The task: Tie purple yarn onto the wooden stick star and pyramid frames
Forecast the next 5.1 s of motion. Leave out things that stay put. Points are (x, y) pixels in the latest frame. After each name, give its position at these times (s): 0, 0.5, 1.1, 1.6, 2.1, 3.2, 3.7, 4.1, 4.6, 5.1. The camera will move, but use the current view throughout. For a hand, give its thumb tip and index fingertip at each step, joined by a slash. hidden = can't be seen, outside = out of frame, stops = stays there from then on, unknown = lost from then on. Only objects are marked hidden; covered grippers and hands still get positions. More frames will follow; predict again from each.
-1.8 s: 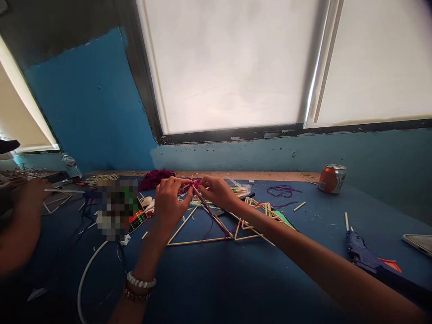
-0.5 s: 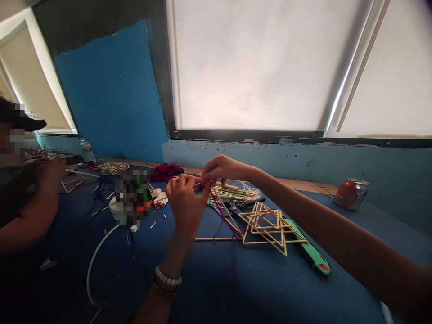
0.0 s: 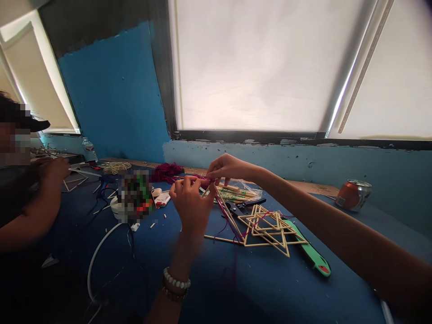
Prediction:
right hand: (208, 178)/(208, 180) (207, 177)/(208, 181) (209, 176)/(211, 182) (213, 183)/(212, 181) (211, 180)/(212, 180) (215, 182)/(209, 184) (216, 182)/(213, 183) (217, 183)/(216, 184) (222, 188)/(222, 188) (221, 189)/(221, 189)

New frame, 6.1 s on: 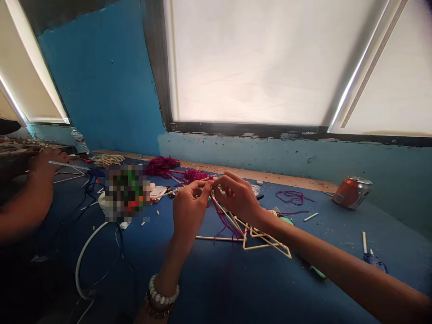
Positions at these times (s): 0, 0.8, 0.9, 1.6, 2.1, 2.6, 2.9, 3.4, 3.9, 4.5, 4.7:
purple yarn strand: (219, 212) (224, 221) (225, 221) (229, 220) (230, 221) (226, 221) (226, 220) (221, 210) (219, 212) stops
blue hot glue gun: (375, 262) (375, 262) (375, 262) (410, 289) (387, 284) outside (343, 189) (252, 178) (250, 186) stops
left hand: (213, 180)/(213, 186) (209, 185)/(208, 186) (209, 186)/(208, 185) (210, 184)/(205, 181) (213, 183)/(207, 179) (211, 183)/(207, 181) stops
right hand: (214, 188)/(214, 190) (323, 259)/(309, 258) (373, 296)/(350, 290) outside (428, 321)/(407, 286) outside (327, 201)/(306, 207) (241, 187)/(241, 202) (236, 193)/(246, 207) (235, 193)/(240, 212) (235, 192)/(245, 212)

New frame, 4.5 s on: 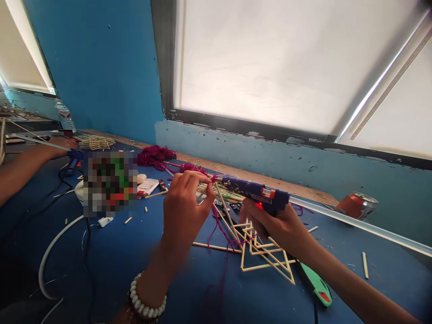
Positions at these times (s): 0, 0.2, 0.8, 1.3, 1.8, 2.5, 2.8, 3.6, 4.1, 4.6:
blue hot glue gun: (258, 193) (258, 194) (258, 199) (259, 201) (261, 199) (273, 187) (277, 192) (266, 198) (260, 203) (258, 202)
right hand: (242, 202)/(244, 224) (242, 201)/(250, 225) (242, 206)/(249, 225) (238, 209)/(256, 227) (241, 206)/(249, 226) (256, 192)/(253, 208) (250, 197)/(259, 210) (251, 204)/(259, 214) (247, 205)/(266, 218) (254, 205)/(267, 215)

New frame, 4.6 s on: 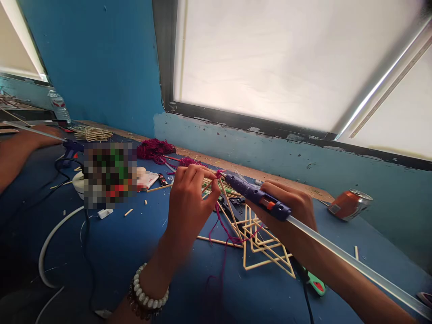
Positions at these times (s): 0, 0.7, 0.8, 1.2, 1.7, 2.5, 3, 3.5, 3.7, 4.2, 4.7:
wooden stick pyramid frame: (223, 214) (223, 215) (223, 215) (223, 214) (223, 215) (222, 216) (222, 216) (221, 216) (221, 216) (222, 218) (220, 222)
purple yarn strand: (219, 215) (219, 216) (219, 216) (219, 216) (219, 217) (218, 217) (218, 218) (217, 218) (217, 218) (217, 220) (216, 225)
blue hot glue gun: (259, 196) (260, 199) (260, 199) (259, 200) (258, 200) (260, 198) (262, 200) (278, 187) (278, 182) (271, 185) (269, 194)
right hand: (256, 199)/(268, 209) (257, 195)/(269, 211) (256, 196)/(269, 211) (258, 199)/(269, 213) (258, 200)/(270, 214) (261, 202)/(271, 215) (257, 200)/(269, 215) (256, 191)/(275, 210) (252, 187)/(262, 202) (249, 195)/(253, 201) (257, 214)/(248, 211)

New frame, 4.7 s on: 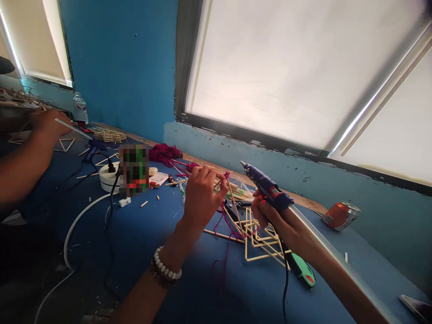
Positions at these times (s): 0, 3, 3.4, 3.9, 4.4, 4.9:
blue hot glue gun: (269, 189) (252, 201) (253, 201) (283, 191) (284, 193) (278, 195)
right hand: (260, 203)/(251, 204) (238, 204)/(251, 226) (238, 204)/(251, 227) (281, 195)/(263, 199) (274, 196)/(263, 204) (267, 197)/(261, 214)

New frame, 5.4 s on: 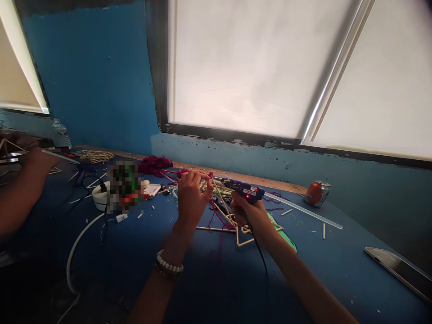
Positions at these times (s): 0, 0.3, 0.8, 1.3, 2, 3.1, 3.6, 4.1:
purple yarn strand: (215, 211) (214, 211) (217, 208) (222, 204) (226, 209) (220, 211) stops
blue hot glue gun: (244, 190) (243, 182) (248, 173) (241, 164) (250, 161) (252, 164) (261, 163) (271, 162)
right hand: (233, 191)/(234, 209) (231, 186)/(232, 198) (236, 179)/(236, 173) (235, 172)/(233, 163) (247, 167)/(247, 168) (243, 168)/(246, 175) unknown

